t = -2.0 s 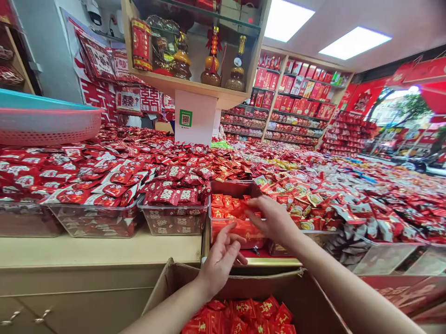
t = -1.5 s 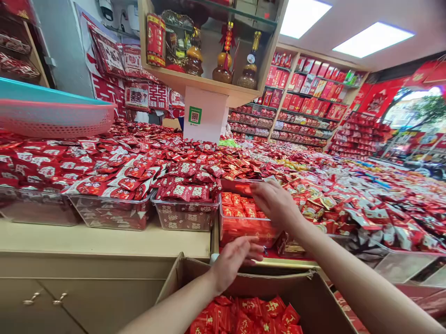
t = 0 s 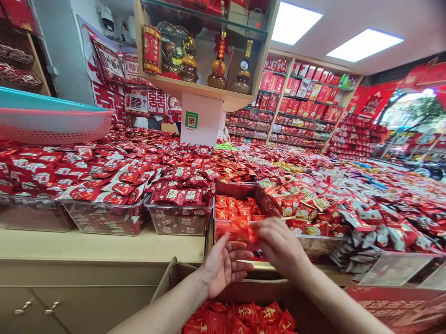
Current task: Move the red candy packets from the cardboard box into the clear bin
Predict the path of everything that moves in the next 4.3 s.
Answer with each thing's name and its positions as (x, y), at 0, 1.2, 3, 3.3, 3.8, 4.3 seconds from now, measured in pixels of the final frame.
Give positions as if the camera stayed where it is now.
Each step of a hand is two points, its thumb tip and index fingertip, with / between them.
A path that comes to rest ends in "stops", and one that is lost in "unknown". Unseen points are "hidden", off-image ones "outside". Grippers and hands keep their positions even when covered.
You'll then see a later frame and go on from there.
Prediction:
red candy packet: hidden hidden hidden (254, 299) (254, 261) (254, 264)
red candy packet: hidden hidden hidden (220, 324) (227, 308) (228, 298)
left hand: (230, 235)/(246, 246) (256, 268)/(256, 275) outside (252, 318)/(249, 311) (260, 290)/(254, 263) (259, 270)/(259, 269)
right hand: (258, 234)/(253, 237) (251, 205)/(249, 204) (250, 333)/outside (262, 305)/(244, 281) (259, 276)/(253, 265) (257, 270)/(249, 265)

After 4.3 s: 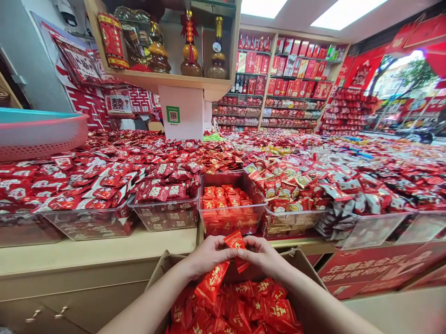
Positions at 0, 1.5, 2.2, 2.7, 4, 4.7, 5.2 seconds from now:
red candy packet: (237, 248) (235, 247) (233, 248) (235, 244) (206, 188) hidden hidden
red candy packet: (212, 281) (214, 272) (214, 272) (214, 269) (213, 273) (213, 272) (228, 250)
left hand: (239, 252)/(242, 251) (232, 239)/(233, 247) (233, 240)/(236, 242) (228, 233)/(232, 243) (227, 235)/(233, 249) (220, 228)/(226, 237) (229, 235)/(227, 244)
right hand: (238, 253)/(233, 249) (236, 247)/(233, 246) (235, 252)/(242, 245) (237, 249)/(246, 247) (211, 192)/(212, 192) (216, 247)/(230, 254) (230, 248)/(229, 251)

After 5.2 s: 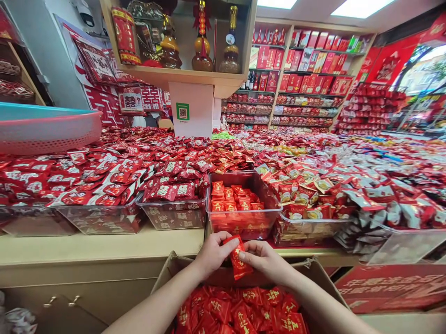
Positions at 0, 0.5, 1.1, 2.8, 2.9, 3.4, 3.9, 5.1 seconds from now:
left hand: (241, 241)/(237, 250) (230, 228)/(244, 239) (249, 258)/(245, 235) (245, 266)/(248, 240) (245, 266)/(248, 240) (247, 266)/(251, 245) (249, 267)/(254, 250) (226, 231)/(241, 230)
right hand: (241, 256)/(239, 258) (248, 257)/(240, 252) (248, 239)/(252, 248) (233, 193)/(231, 191) (233, 192)/(231, 191) (240, 190)/(240, 187) (242, 187)/(242, 184) (238, 243)/(242, 248)

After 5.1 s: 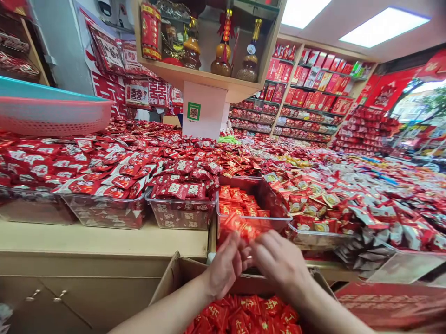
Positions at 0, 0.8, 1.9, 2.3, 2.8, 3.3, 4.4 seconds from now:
red candy packet: (239, 228) (256, 248) (254, 241) (252, 240) (252, 250) hidden hidden
left hand: (240, 233)/(254, 234) (268, 263)/(268, 248) (262, 253)/(263, 256) (258, 251)/(256, 253) (253, 242)/(253, 262) (248, 241)/(253, 263) (255, 254)/(254, 267)
right hand: (253, 247)/(255, 252) (266, 261)/(267, 261) (265, 249)/(265, 259) (262, 250)/(260, 252) (260, 266)/(255, 258) (254, 191)/(250, 190) (251, 201)/(253, 200)

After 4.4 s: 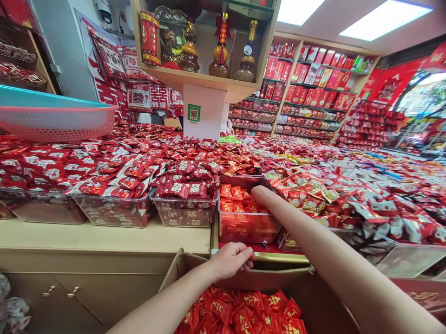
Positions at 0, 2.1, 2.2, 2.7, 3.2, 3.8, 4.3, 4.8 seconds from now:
right hand: (251, 199)/(254, 198) (250, 285)/(243, 291) (264, 256)/(252, 266) (266, 244)/(261, 252) (257, 274)/(254, 253) (268, 202)/(266, 206) (249, 192)/(250, 194) (249, 196)/(251, 196)

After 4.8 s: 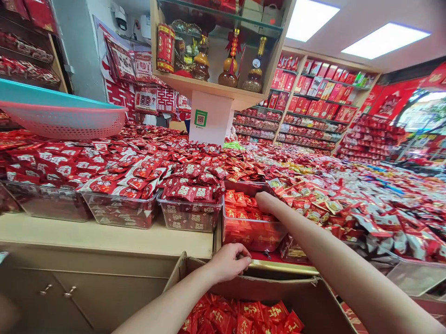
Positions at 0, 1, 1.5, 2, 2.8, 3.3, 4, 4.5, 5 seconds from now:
red candy packet: hidden hidden hidden hidden (276, 283) (276, 258) (264, 274) hidden hidden
red candy packet: hidden hidden hidden hidden (253, 269) (247, 255) (249, 258) (259, 273) (260, 276)
left hand: (252, 259)/(252, 262) (253, 259)/(253, 262) (262, 301)/(263, 306) outside (269, 289)/(263, 276) (266, 250)/(262, 250) (269, 265)/(260, 253) (268, 266)/(258, 257) (264, 270)/(257, 258)
right hand: (253, 203)/(255, 203) (249, 200)/(250, 199) (260, 311)/(267, 315) unknown

